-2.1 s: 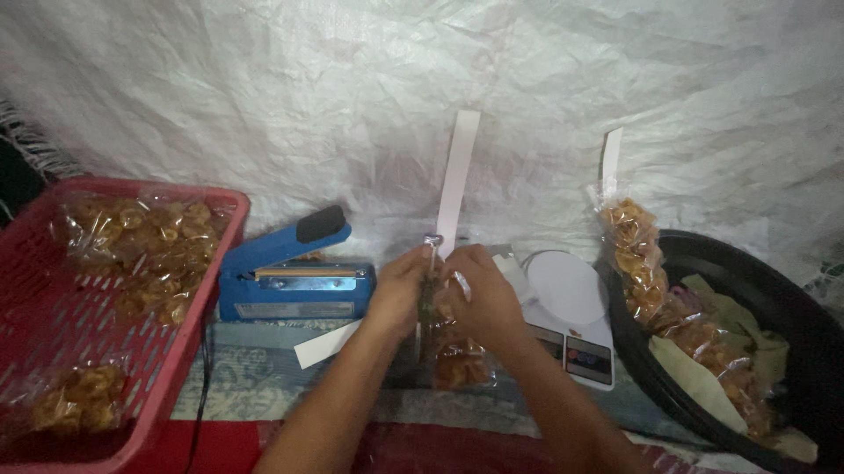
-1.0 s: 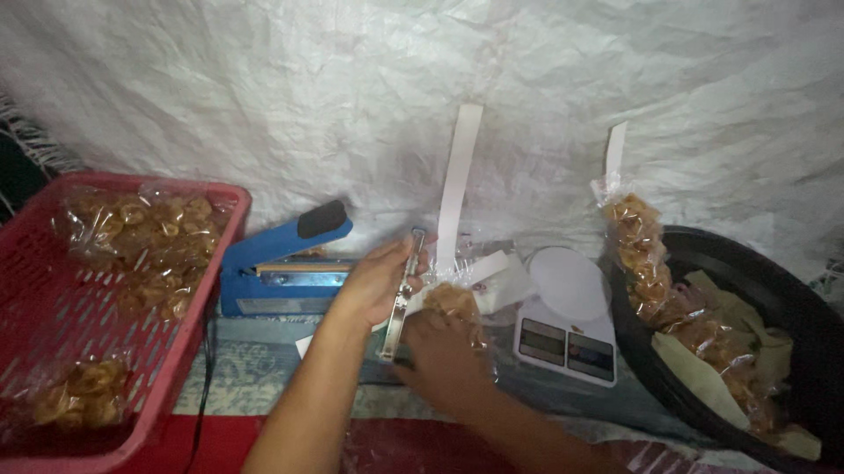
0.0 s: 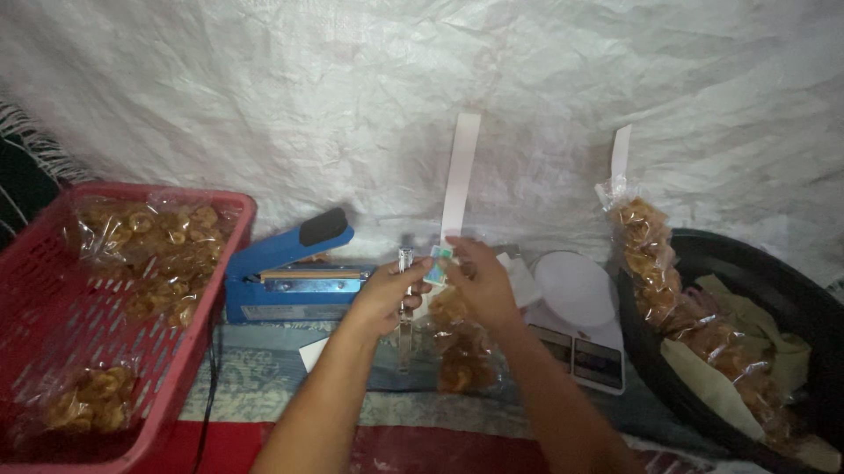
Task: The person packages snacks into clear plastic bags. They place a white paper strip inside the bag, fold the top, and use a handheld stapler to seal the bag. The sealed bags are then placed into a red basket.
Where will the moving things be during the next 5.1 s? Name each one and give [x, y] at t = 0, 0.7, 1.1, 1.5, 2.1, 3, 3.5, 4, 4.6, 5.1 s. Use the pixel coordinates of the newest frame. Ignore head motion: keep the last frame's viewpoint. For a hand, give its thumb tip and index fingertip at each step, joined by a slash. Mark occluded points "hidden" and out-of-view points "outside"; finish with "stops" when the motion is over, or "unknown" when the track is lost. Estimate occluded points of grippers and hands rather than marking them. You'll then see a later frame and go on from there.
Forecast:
metal and blue handheld stapler: [405, 303] [407, 307] [409, 309] [413, 313] [417, 319] [413, 310] [413, 306] [406, 303] stops
small green and blue staple box: [438, 265] [433, 271] [435, 271] [439, 276] [439, 285] [426, 266] stops
left hand: [426, 262]/[433, 267] [425, 258]/[437, 262] [427, 261]/[438, 265] [429, 261]/[440, 269] [433, 267]/[445, 275] [413, 249]/[427, 260] [412, 247]/[417, 264] [406, 248]/[415, 252] [406, 247]/[414, 251] [412, 251]/[422, 258]
right hand: [440, 269]/[445, 242] [438, 297]/[442, 241] [434, 297]/[441, 250] [432, 302]/[444, 260] [441, 290]/[447, 273] [430, 294]/[438, 259] [436, 288]/[435, 270] [432, 297]/[431, 275] [430, 297]/[424, 274] [429, 300]/[423, 281]

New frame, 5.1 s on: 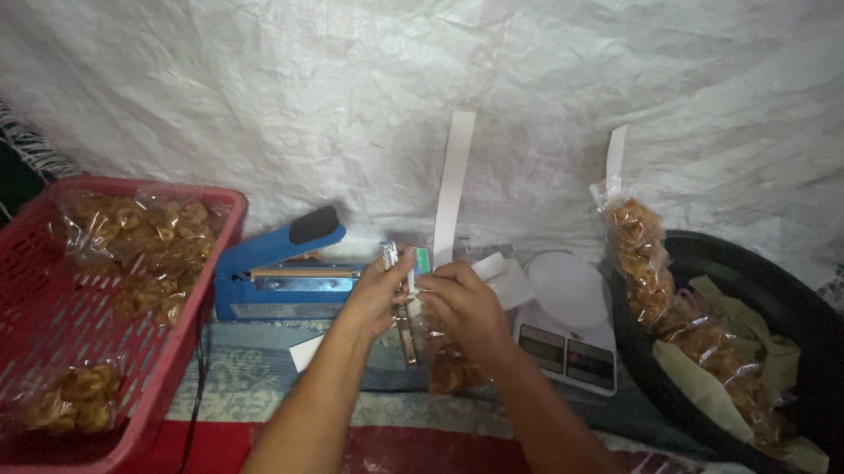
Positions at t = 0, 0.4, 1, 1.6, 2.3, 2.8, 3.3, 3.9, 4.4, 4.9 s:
metal and blue handheld stapler: [401, 305] [401, 304] [396, 302] [393, 292] [394, 295] [390, 295] [382, 291] [394, 314] [405, 318] [405, 318]
left hand: [408, 250]/[417, 257] [401, 249]/[409, 251] [398, 248]/[409, 242] [408, 252]/[406, 237] [399, 244]/[408, 237] [404, 247]/[407, 237] [395, 238]/[380, 224] [414, 255]/[420, 262] [432, 272]/[433, 273] [431, 267]/[434, 267]
right hand: [424, 300]/[419, 281] [425, 295]/[427, 281] [430, 288]/[427, 271] [435, 284]/[432, 271] [428, 277]/[426, 267] [428, 283]/[423, 273] [428, 285]/[422, 276] [445, 269]/[441, 260] [443, 270]/[440, 258] [434, 282]/[439, 254]

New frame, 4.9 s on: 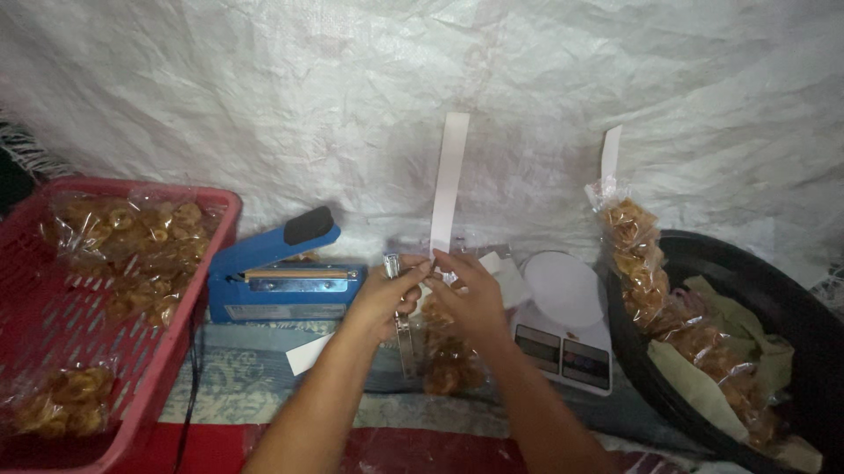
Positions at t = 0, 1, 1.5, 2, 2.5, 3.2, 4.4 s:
metal and blue handheld stapler: [402, 317] [389, 324] [404, 330] [406, 334] [409, 334] [409, 334] [426, 329]
left hand: [428, 266]/[431, 267] [395, 247]/[417, 273] [408, 258]/[431, 275] [413, 268]/[435, 283] [412, 266]/[433, 281] [415, 267]/[437, 281] [405, 278]/[431, 280]
right hand: [431, 281]/[436, 253] [421, 295]/[417, 269] [412, 316]/[413, 291] [414, 321]/[415, 301] [417, 317]/[416, 296] [417, 318]/[417, 295] [423, 298]/[424, 288]

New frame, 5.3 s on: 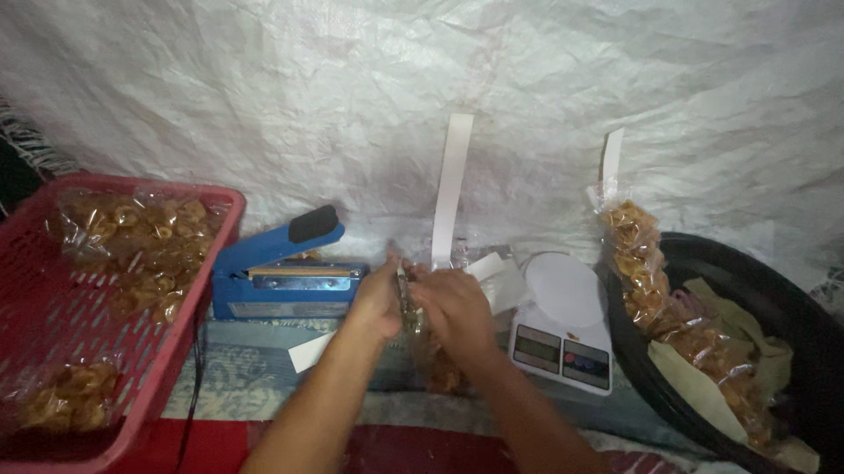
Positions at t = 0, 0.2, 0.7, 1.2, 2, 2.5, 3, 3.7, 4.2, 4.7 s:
metal and blue handheld stapler: [409, 305] [410, 309] [405, 306] [409, 302] [431, 324] [433, 325] [430, 328] [404, 291] [431, 272] [437, 266]
left hand: [387, 250]/[408, 263] [387, 246]/[410, 259] [386, 250]/[411, 261] [392, 247]/[422, 262] [412, 280]/[421, 277] [407, 281]/[418, 276] [407, 276]/[420, 275] [373, 240]/[397, 241] [418, 252]/[442, 245] [423, 252]/[439, 238]
right hand: [418, 299]/[415, 288] [416, 297]/[416, 286] [413, 302]/[410, 290] [419, 296]/[417, 286] [428, 285]/[426, 280] [425, 288]/[422, 280] [423, 295]/[418, 285] [435, 330]/[412, 280] [439, 284]/[443, 267] [440, 280]/[441, 262]

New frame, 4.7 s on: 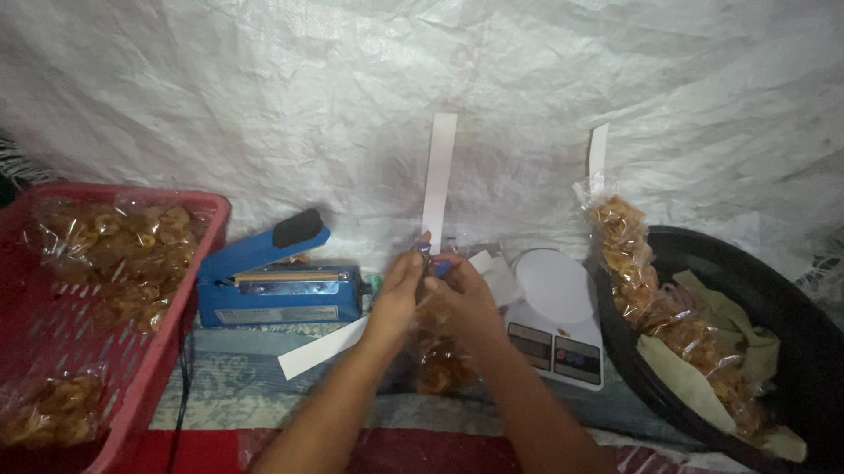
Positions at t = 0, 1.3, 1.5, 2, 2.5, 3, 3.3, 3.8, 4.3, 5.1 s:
metal and blue handheld stapler: [426, 267] [474, 261] [476, 260] [479, 251] [492, 257] [492, 253] [484, 255] stops
long white paper strip: [437, 190] [437, 190] [437, 190] [434, 195] [463, 188] [463, 185] [453, 186] [451, 188] [456, 186] [448, 184]
clear plastic bags of snacks: [444, 346] [444, 346] [444, 346] [441, 340] [453, 342] [448, 336] [441, 334] [440, 333] [445, 334] [448, 330]
left hand: [411, 254]/[428, 239] [418, 266]/[398, 249] [411, 254]/[395, 254] [427, 275]/[416, 269] [446, 278]/[445, 272] [430, 258]/[441, 265] [431, 266]/[438, 271] [423, 267]/[431, 266] [442, 268]/[446, 267] [443, 263]/[444, 259]
right hand: [429, 281]/[430, 263] [496, 244]/[466, 249] [492, 248]/[469, 248] [468, 257]/[480, 234] [462, 270]/[475, 253] [463, 262]/[471, 252] [457, 267]/[467, 253] [455, 266]/[464, 251] [464, 262]/[467, 251] [466, 265]/[469, 246]

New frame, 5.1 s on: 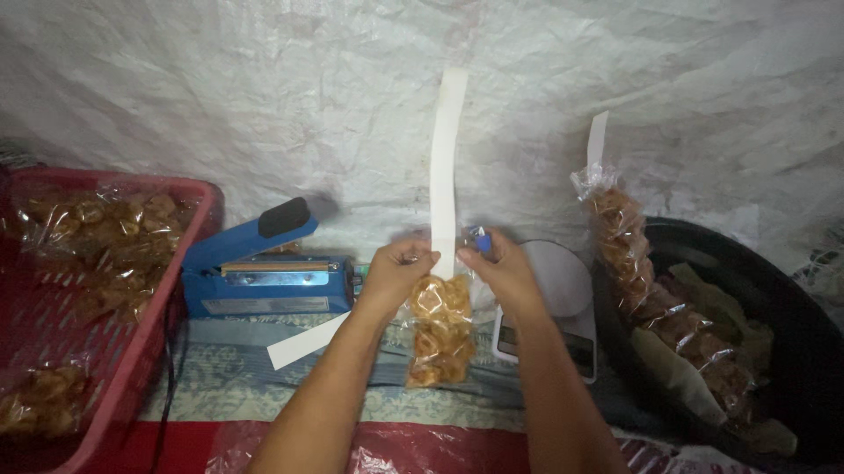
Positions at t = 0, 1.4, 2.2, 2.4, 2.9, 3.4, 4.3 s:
metal and blue handheld stapler: [480, 244] [490, 244] [487, 249] [484, 253] [483, 254] [484, 261] [488, 267]
long white paper strip: [443, 174] [451, 147] [450, 139] [447, 135] [464, 134] [481, 160] [489, 145]
left hand: [438, 256]/[439, 251] [440, 253]/[441, 245] [442, 254]/[441, 250] [440, 253]/[440, 249] [446, 257]/[446, 248] [451, 262]/[452, 250] [455, 267]/[457, 254]
right hand: [461, 258]/[465, 238] [466, 250]/[468, 243] [469, 266]/[475, 235] [463, 276]/[470, 240] [461, 270]/[470, 241] [459, 273]/[459, 248] [464, 283]/[466, 253]

